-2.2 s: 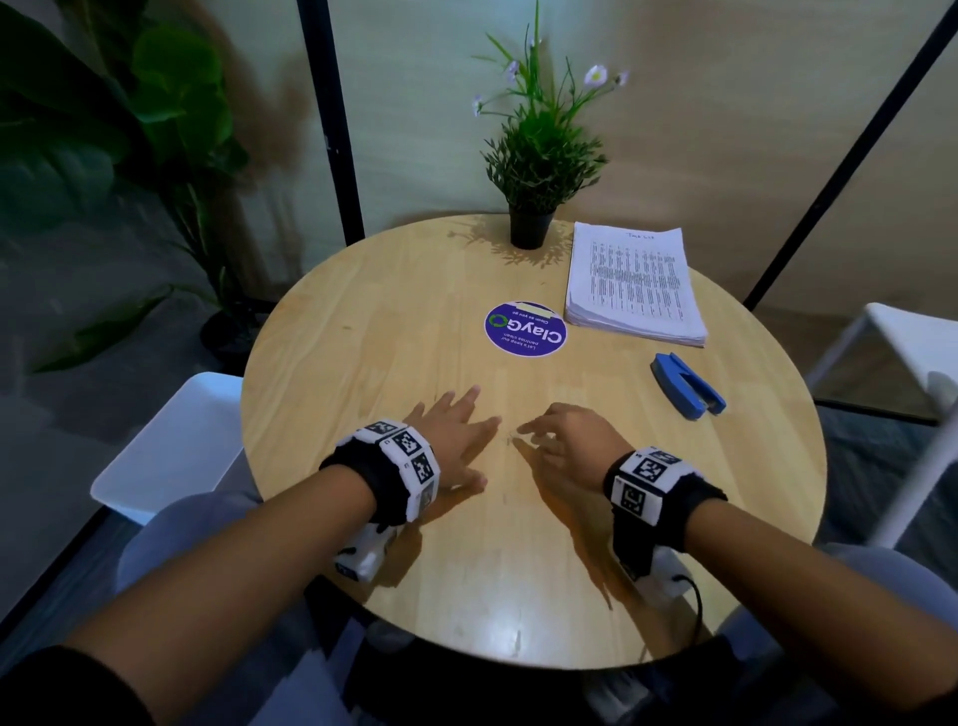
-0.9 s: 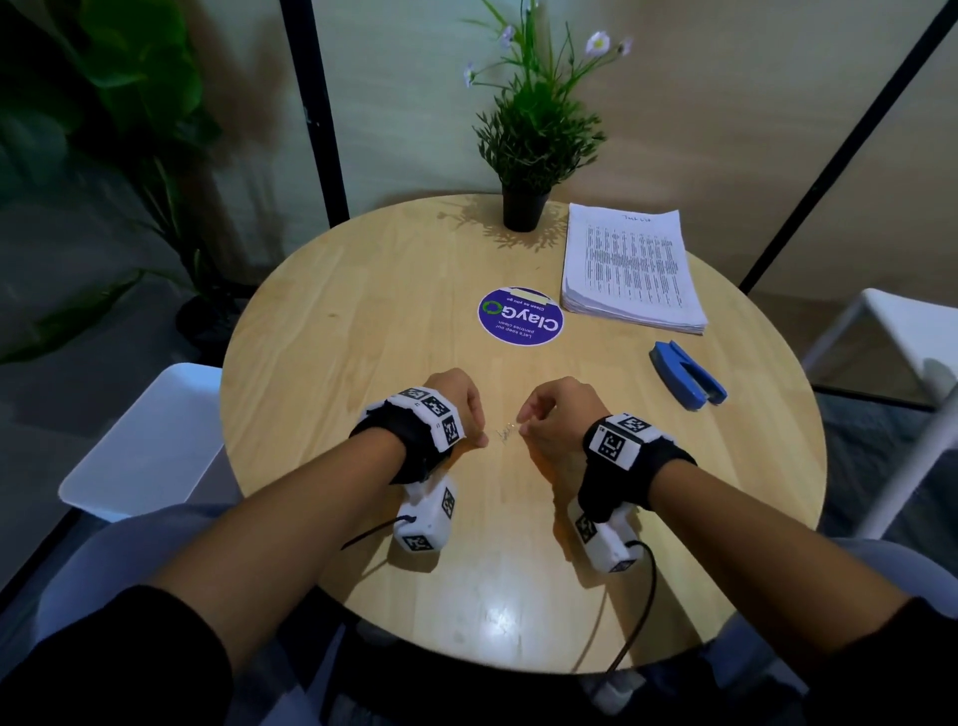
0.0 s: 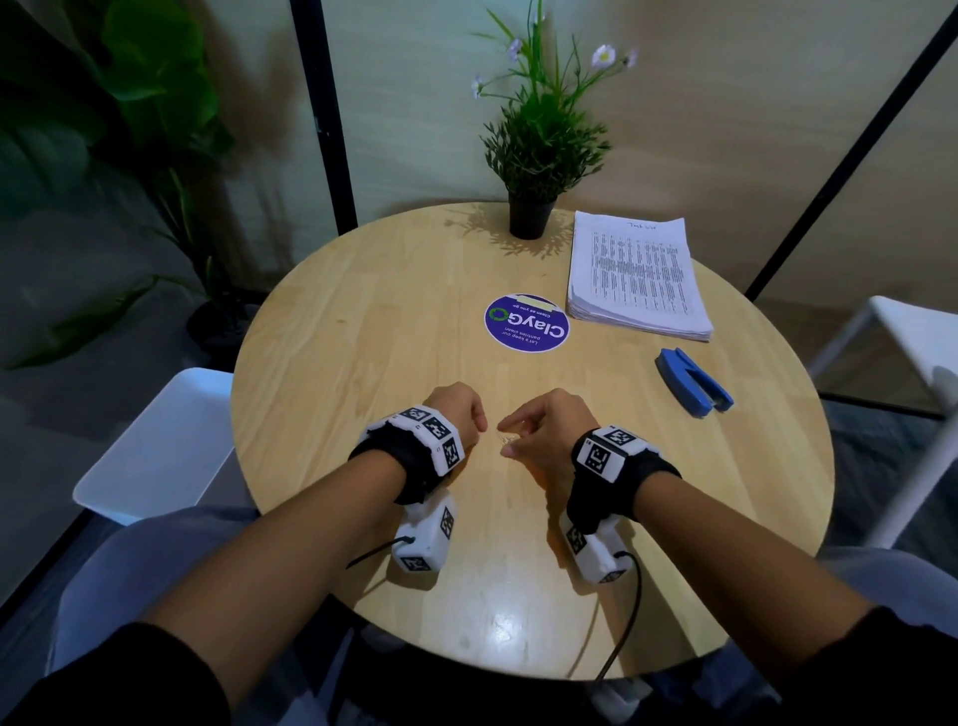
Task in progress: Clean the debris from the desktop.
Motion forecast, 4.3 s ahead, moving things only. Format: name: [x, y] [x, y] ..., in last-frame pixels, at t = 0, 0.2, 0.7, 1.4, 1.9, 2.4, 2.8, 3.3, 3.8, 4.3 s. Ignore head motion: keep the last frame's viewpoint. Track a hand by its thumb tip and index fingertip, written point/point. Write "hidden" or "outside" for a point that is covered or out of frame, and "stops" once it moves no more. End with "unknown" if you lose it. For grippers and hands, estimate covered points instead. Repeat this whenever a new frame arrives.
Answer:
tiny loose staple bits: [503, 439] [503, 441] [515, 439] [504, 439] [512, 438] [520, 438] [520, 438] [520, 438] [525, 435] hidden
left hand: [475, 430]/[485, 431] [466, 430]/[481, 425] [499, 435]/[498, 431] [475, 419]/[488, 416] [478, 424]/[489, 420] [487, 424]/[496, 423] [498, 442]/[506, 424] [520, 437]/[533, 418] [531, 437]/[529, 418] [530, 433]/[530, 425]
right hand: [499, 449]/[499, 428] [502, 443]/[501, 435] [516, 437]/[519, 437] [504, 442]/[501, 435] [509, 433]/[510, 435] [545, 414]/[539, 422] [551, 412]/[546, 420] [566, 405]/[560, 412] stops

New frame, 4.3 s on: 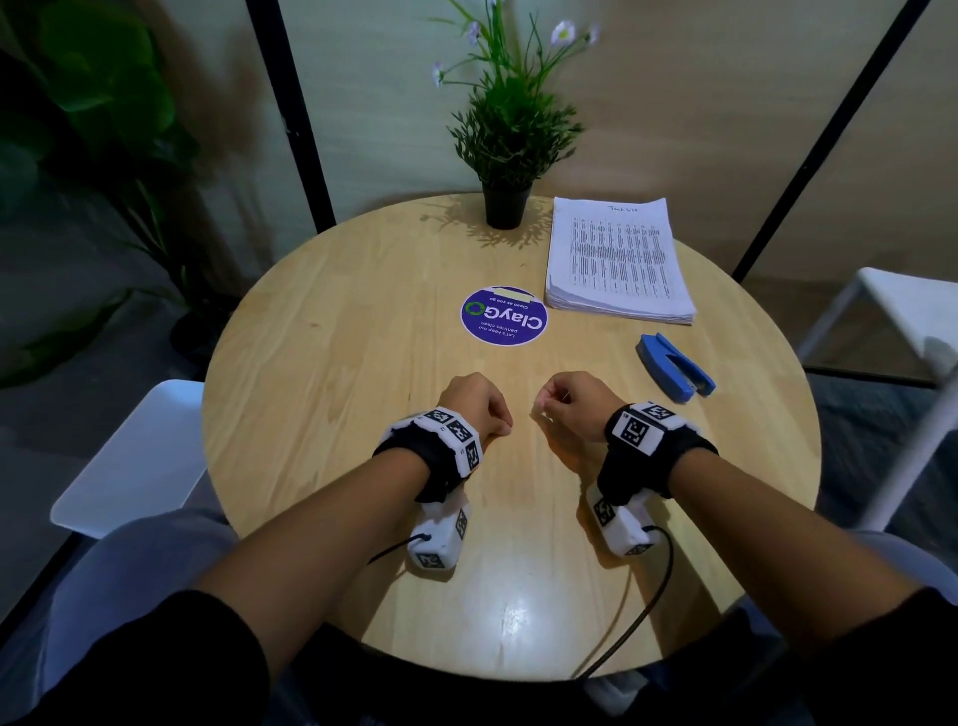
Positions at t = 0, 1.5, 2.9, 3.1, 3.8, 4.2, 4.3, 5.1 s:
left hand: [507, 429]/[508, 422] [403, 366]/[404, 375] [113, 443]/[114, 444] [117, 442]/[102, 451] [95, 359]/[91, 387] [257, 368]/[281, 322] [303, 361]/[317, 325] [508, 475]/[457, 398]
right hand: [540, 398]/[539, 406] [451, 389]/[450, 398] [132, 414]/[144, 411] [137, 414]/[147, 412] [196, 358]/[198, 372] [408, 353]/[390, 361] [475, 355]/[462, 349] [545, 476]/[516, 397]

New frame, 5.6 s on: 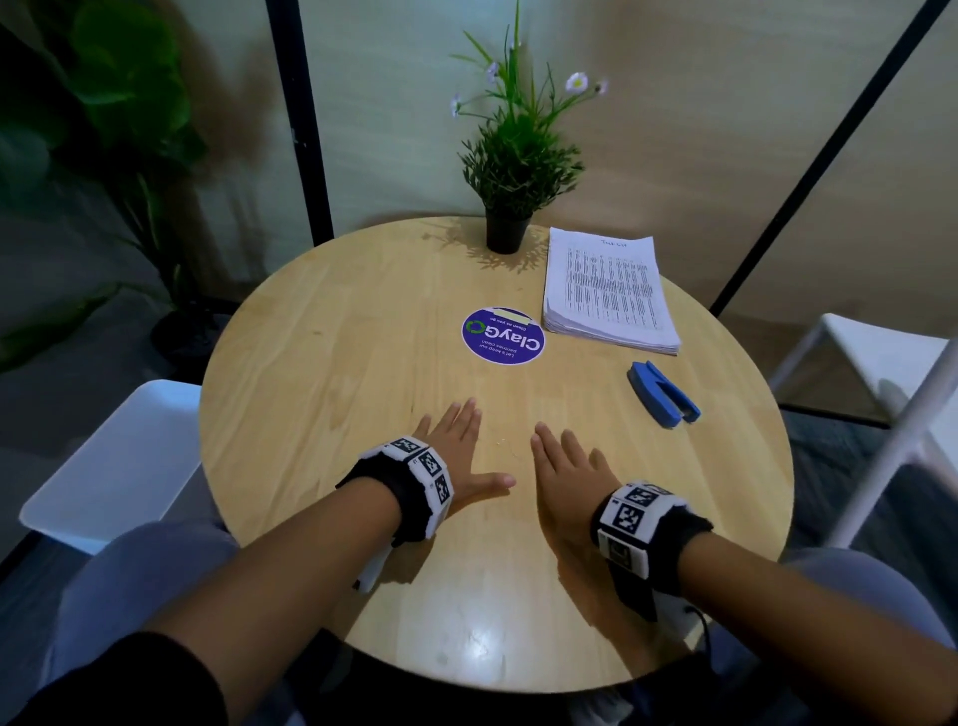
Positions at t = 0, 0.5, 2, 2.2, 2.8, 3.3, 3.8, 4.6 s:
left hand: [510, 480]/[477, 410] [513, 480]/[500, 425] [474, 444]/[483, 440] [489, 446]/[489, 439] [502, 438]/[512, 432] [494, 443]/[496, 444] [510, 455]/[508, 448] [510, 445]/[509, 443]
right hand: [550, 512]/[535, 434] [524, 480]/[517, 430] [529, 433]/[524, 446] [542, 430]/[537, 443] [541, 426]/[536, 438] [541, 429]/[535, 438] [536, 430]/[533, 441] [551, 427]/[551, 441]

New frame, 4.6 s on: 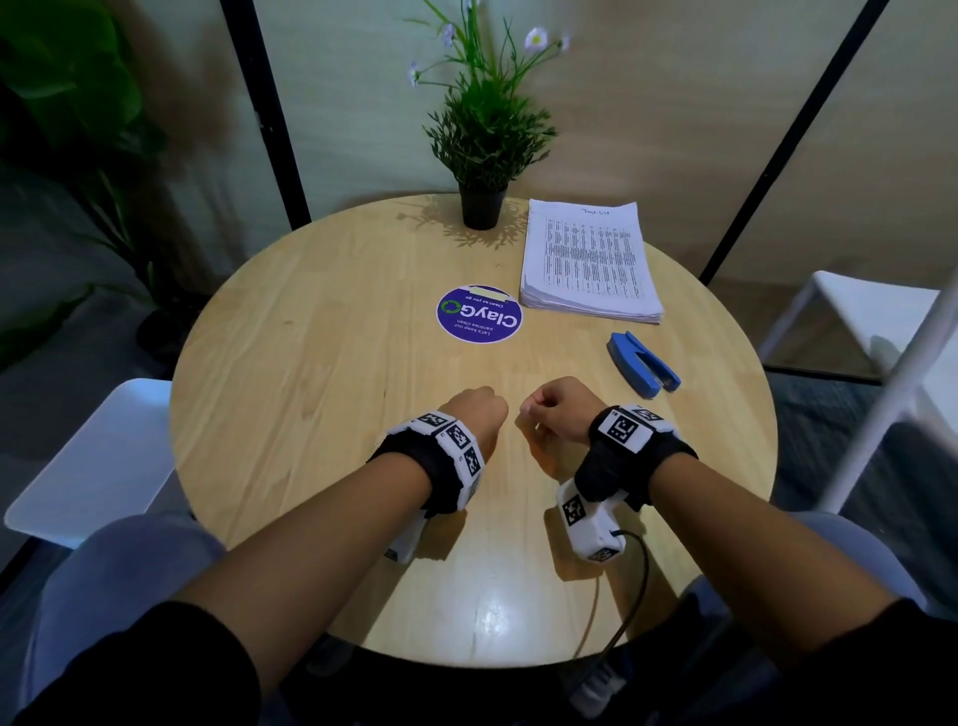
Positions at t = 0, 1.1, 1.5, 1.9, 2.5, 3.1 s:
left hand: [484, 425]/[484, 423] [179, 347]/[185, 360] [32, 405]/[41, 411] [52, 422]/[62, 426] [91, 415]/[64, 448] [51, 420]/[69, 420]
right hand: [525, 404]/[522, 418] [282, 379]/[284, 400] [146, 376]/[131, 385] [93, 406]/[112, 400] [93, 396]/[122, 396] [120, 387]/[110, 390]

